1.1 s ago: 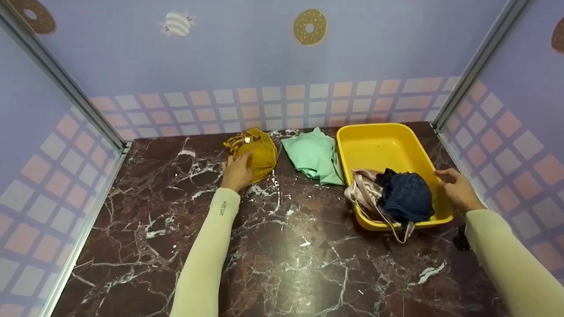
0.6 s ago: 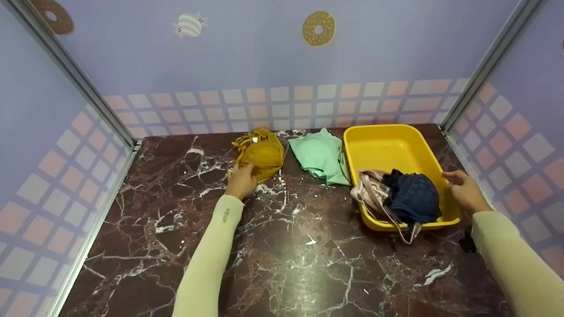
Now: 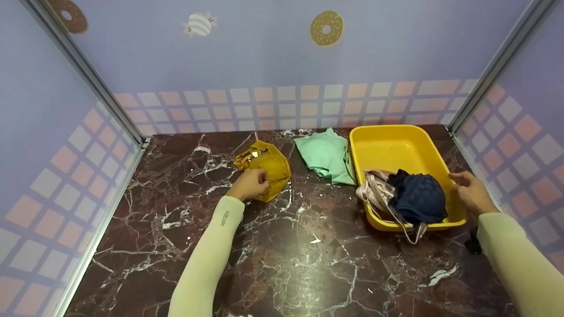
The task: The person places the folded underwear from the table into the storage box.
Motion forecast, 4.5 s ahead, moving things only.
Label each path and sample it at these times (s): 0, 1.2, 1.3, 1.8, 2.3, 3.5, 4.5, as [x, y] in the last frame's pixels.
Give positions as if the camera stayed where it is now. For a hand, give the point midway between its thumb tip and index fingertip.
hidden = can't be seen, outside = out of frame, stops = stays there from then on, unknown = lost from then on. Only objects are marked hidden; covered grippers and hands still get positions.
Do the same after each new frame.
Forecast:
mustard yellow bra: [268, 169] [272, 170] [274, 169] [293, 155] [334, 147] [431, 185] [429, 194]
left hand: [264, 177] [269, 161] [270, 159] [288, 146] [326, 138] [429, 173] [423, 182]

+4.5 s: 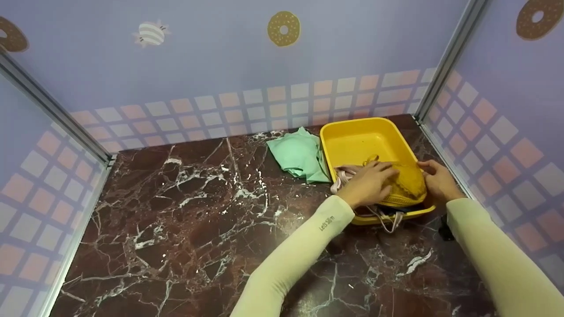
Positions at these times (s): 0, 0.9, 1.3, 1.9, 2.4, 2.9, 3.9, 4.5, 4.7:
mint green underwear: [299, 154] [299, 154] [290, 157] [270, 181] [271, 187] [276, 183] [287, 190] [293, 182] [304, 169]
left hand: [392, 173] [304, 160] [297, 173] [284, 190] [274, 175] [274, 176] [271, 170] [283, 151] [291, 139]
right hand: [416, 164] [416, 165] [415, 164] [416, 165] [418, 165] [419, 165] [420, 167] [428, 166] [427, 166]

